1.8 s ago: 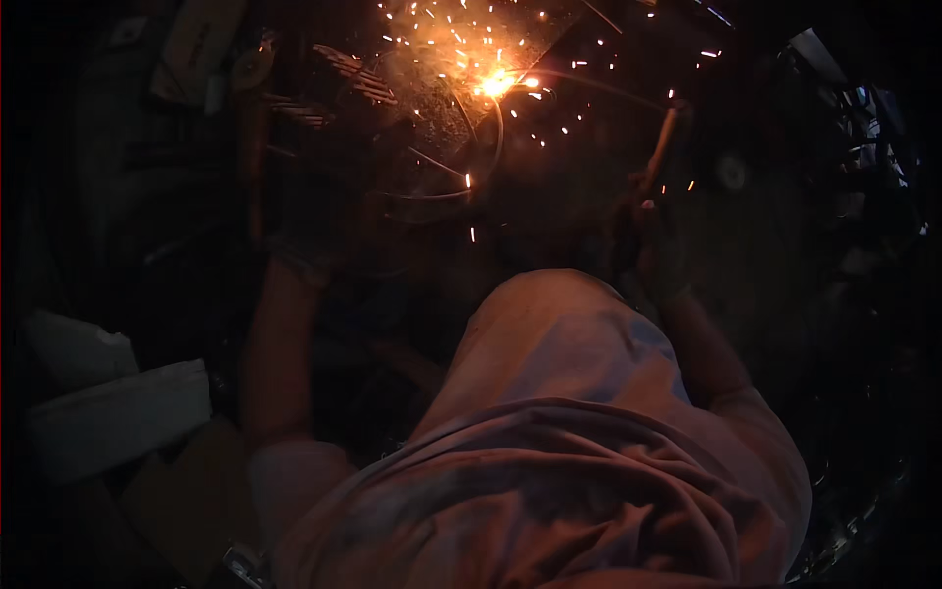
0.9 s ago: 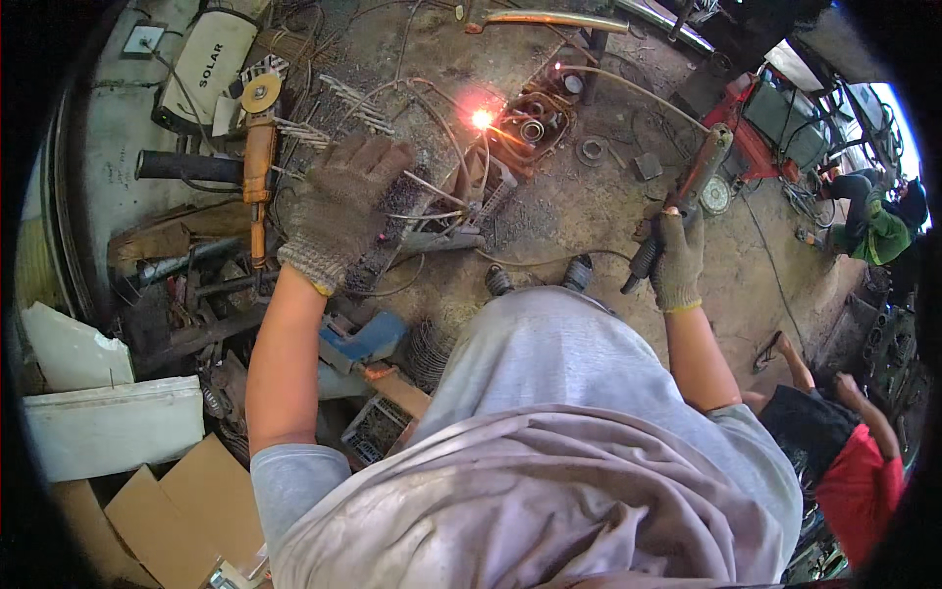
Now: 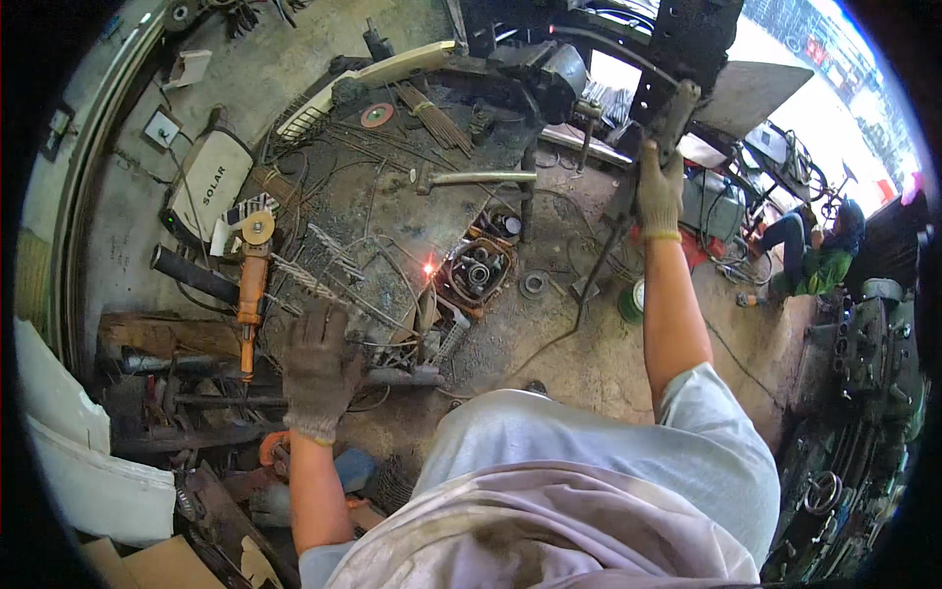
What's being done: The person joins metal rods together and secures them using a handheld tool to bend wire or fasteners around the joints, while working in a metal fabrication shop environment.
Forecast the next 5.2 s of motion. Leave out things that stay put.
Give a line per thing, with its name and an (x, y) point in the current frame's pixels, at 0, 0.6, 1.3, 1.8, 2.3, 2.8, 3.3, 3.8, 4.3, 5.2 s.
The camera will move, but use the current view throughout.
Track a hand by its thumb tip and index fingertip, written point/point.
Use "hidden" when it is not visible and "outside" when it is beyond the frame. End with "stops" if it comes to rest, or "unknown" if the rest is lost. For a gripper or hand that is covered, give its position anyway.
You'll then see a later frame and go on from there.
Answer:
welding electrode holder with rod: (670, 127) (593, 77) (582, 100) stops
orange angle grinder: (253, 286) (253, 286) (253, 286) (253, 286) (253, 286) (253, 286) (253, 286) (259, 273) (257, 274) (295, 256)
left hand: (355, 361)/(342, 310) (392, 493)/(365, 480) (397, 366)/(378, 335) (384, 324)/(391, 305) (396, 335)/(401, 308) (382, 415)/(371, 401) (255, 360)/(240, 353) (273, 301)/(253, 285) (268, 300)/(255, 285) (291, 285)/(282, 266)
right hand: (642, 140)/(657, 144) (581, 80)/(593, 88) (570, 227)/(587, 210) (592, 328)/(600, 316) (578, 325)/(584, 316) (595, 356)/(601, 352) (583, 356)/(592, 355) (553, 366)/(561, 369) (559, 382)/(568, 384) (552, 387)/(562, 391)

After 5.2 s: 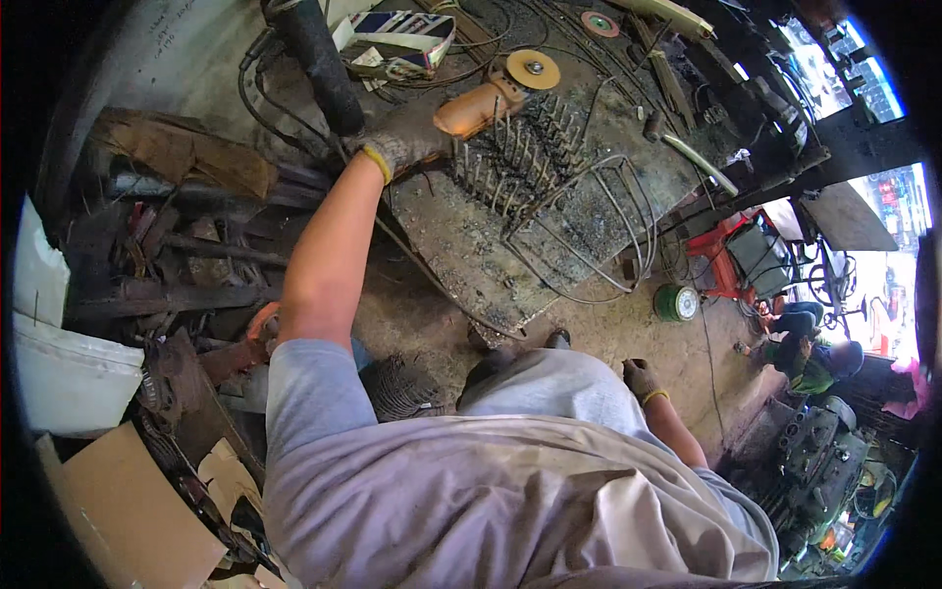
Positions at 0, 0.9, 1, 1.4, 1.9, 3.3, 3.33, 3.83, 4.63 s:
left hand: (455, 142)/(440, 113) (398, 116)/(398, 103) (412, 106)/(418, 89) (400, 107)/(406, 98) (432, 96)/(440, 92) (414, 81)/(416, 72) (419, 80)/(420, 71) (466, 139)/(465, 127) (690, 349)/(685, 334)
right hand: (622, 358)/(622, 363) (625, 360)/(624, 366) (625, 359)/(623, 366) (622, 380)/(621, 388) (625, 383)/(624, 387) (619, 390)/(616, 397) (619, 391)/(615, 398) (636, 358)/(635, 359) (698, 370)/(701, 355)

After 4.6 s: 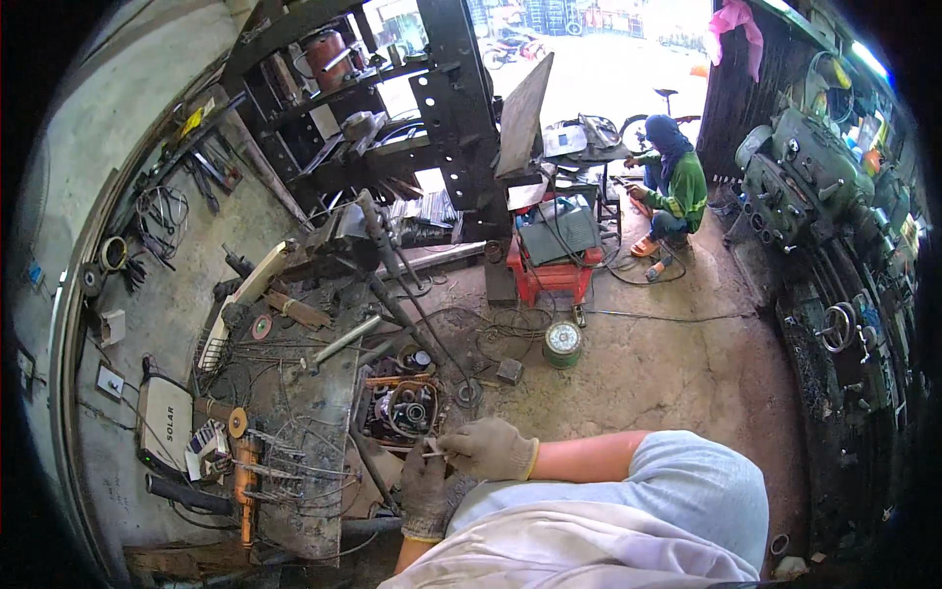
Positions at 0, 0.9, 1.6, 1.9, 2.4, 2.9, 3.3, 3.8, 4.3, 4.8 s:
small metal plate gauge with cross rod: (428, 451) (459, 497) (377, 531) (358, 532) (343, 548) (335, 561) (346, 565) (338, 562) (274, 469) (280, 462)
white chalk piece: (303, 363) (303, 363) (303, 363) (303, 363) (303, 363) (303, 363) (300, 362) (296, 360) (293, 359) (293, 386)
short thin metal piece: (436, 449) (462, 488) (462, 455) (429, 411) (388, 341) hidden hidden hidden hidden hidden
left hand: (437, 455)/(434, 446) (459, 497)/(453, 486) (381, 534)/(381, 532) (357, 537)/(357, 538) (347, 549)/(347, 548) (341, 566)/(342, 568) (348, 572)/(351, 572) (339, 566)/(341, 567) (275, 472)/(269, 472) (276, 466)/(271, 467)
right hand: (451, 462)/(446, 449) (468, 495)/(468, 488) (454, 452)/(455, 450) (428, 406)/(437, 407) (391, 346)/(398, 343) (369, 350)/(381, 343) (299, 354)/(302, 346) (303, 357)/(309, 348) (296, 357)/(294, 353) (297, 384)/(290, 382)

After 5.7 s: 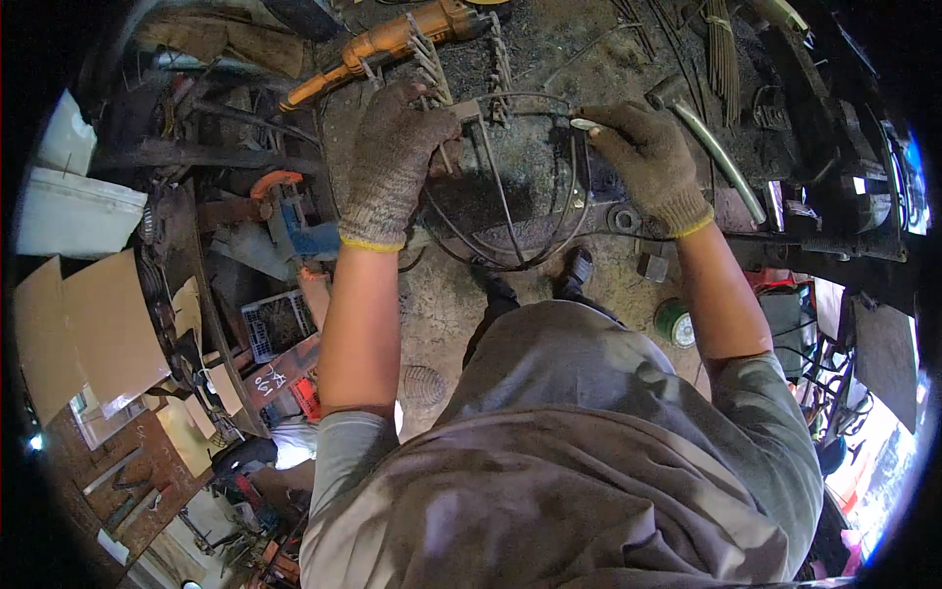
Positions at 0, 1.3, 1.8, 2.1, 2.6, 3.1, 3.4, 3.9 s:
small metal plate gauge with cross rod: (464, 110) (475, 129) (475, 125) (468, 130) (471, 142) (479, 143) (476, 145) (479, 158)
white chalk piece: (584, 125) (572, 79) (539, 123) (492, 136) (569, 94) (527, 149) (497, 153) (546, 130)
left hand: (448, 116)/(427, 87) (463, 132)/(445, 102) (465, 133)/(443, 103) (464, 134)/(441, 102) (462, 145)/(439, 111) (466, 157)/(446, 122) (467, 152)/(444, 116) (468, 168)/(447, 126)
right hand: (595, 134)/(588, 117) (585, 82)/(574, 61) (554, 123)/(545, 105) (509, 136)/(499, 118) (582, 106)/(573, 84) (548, 150)/(538, 133) (519, 159)/(504, 141) (568, 138)/(556, 116)

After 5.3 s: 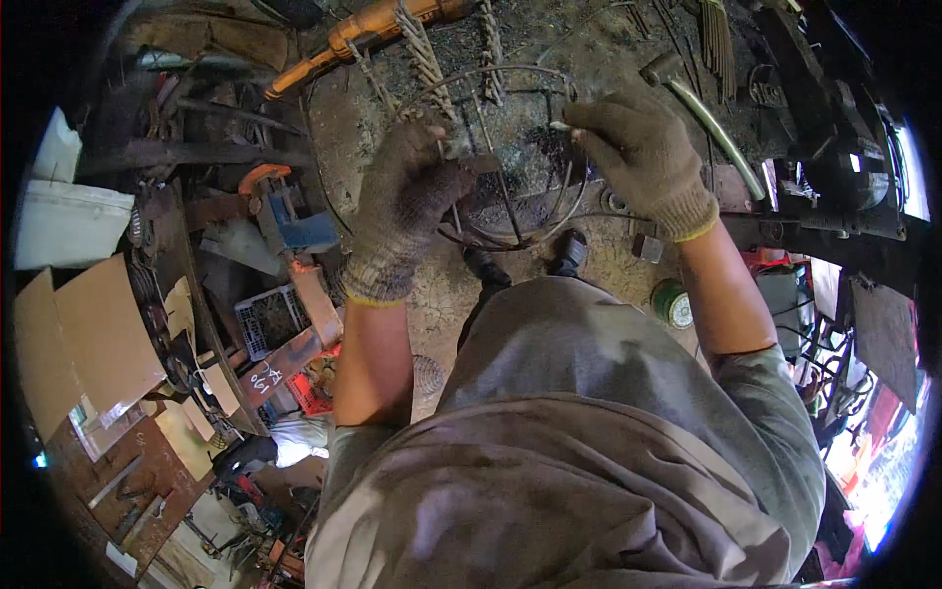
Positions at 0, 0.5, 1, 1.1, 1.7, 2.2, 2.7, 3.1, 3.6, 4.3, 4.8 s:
small metal plate gauge with cross rod: (481, 165) (481, 161) (479, 160) (481, 159) (494, 178) (491, 179) (494, 191) (496, 197) (496, 194) (506, 214) (506, 210)
white chalk piece: (561, 127) (531, 163) hidden hidden hidden hidden (555, 181) hidden hidden hidden hidden
left hand: (462, 170)/(441, 129) (475, 169)/(449, 134) (462, 168)/(445, 131) (470, 169)/(453, 137) (477, 189)/(456, 150) (475, 189)/(453, 147) (479, 202)/(454, 160) (477, 202)/(460, 161) (479, 204)/(457, 166) (491, 220)/(466, 182) (485, 217)/(465, 182)
right hand: (580, 135)/(573, 117) (560, 174)/(541, 152) (538, 180)/(504, 154) (559, 174)/(531, 145) (560, 198)/(544, 174) (545, 206)/(516, 177) (582, 197)/(566, 172) (565, 217)/(552, 193) (543, 221)/(518, 197) (571, 230)/(559, 207) (554, 240)/(538, 216)

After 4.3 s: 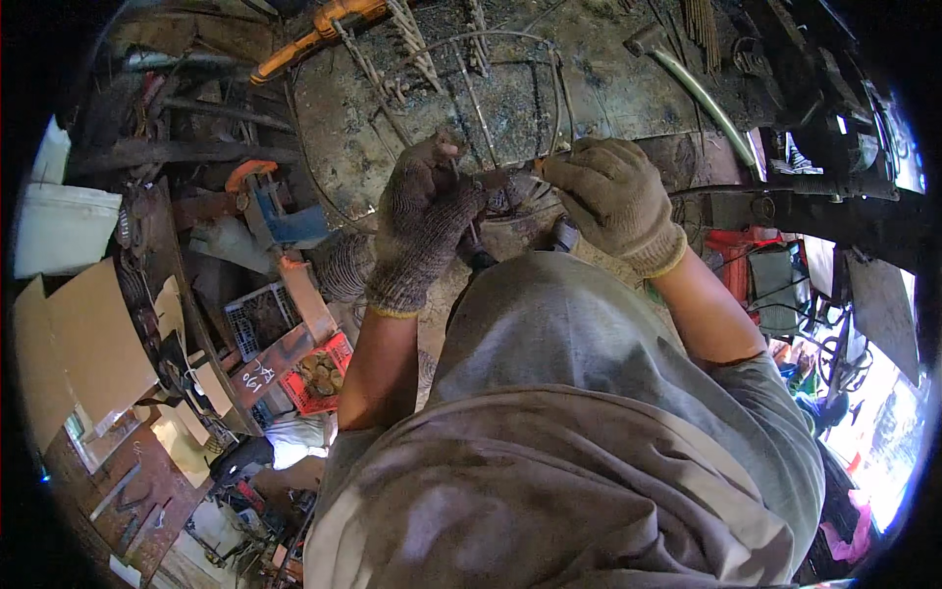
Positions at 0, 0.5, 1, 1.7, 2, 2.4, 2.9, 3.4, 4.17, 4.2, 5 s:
small metal plate gauge with cross rod: (495, 181) (495, 177) (498, 174) (487, 191) (493, 184) (493, 181) (493, 179) (454, 178) (384, 168) stops
white chalk piece: hidden hidden hidden (551, 207) (542, 221) (526, 194) (515, 193) (525, 225) (514, 199) (509, 200) (527, 207)
left hand: (480, 188)/(453, 151) (473, 185)/(452, 151) (478, 182)/(457, 150) (480, 203)/(457, 161) (485, 194)/(460, 154) (485, 194)/(456, 154) (486, 192)/(459, 156) (447, 193)/(416, 151) (376, 179)/(349, 153) (376, 179)/(349, 152) (380, 174)/(351, 144)
right hand: (563, 194)/(549, 169) (546, 205)/(528, 179) (547, 200)/(520, 173) (562, 222)/(561, 204) (546, 235)/(553, 217) (529, 207)/(534, 194) (513, 208)/(524, 191) (524, 238)/(530, 220) (507, 218)/(517, 197) (501, 221)/(510, 200) (527, 225)/(536, 206)

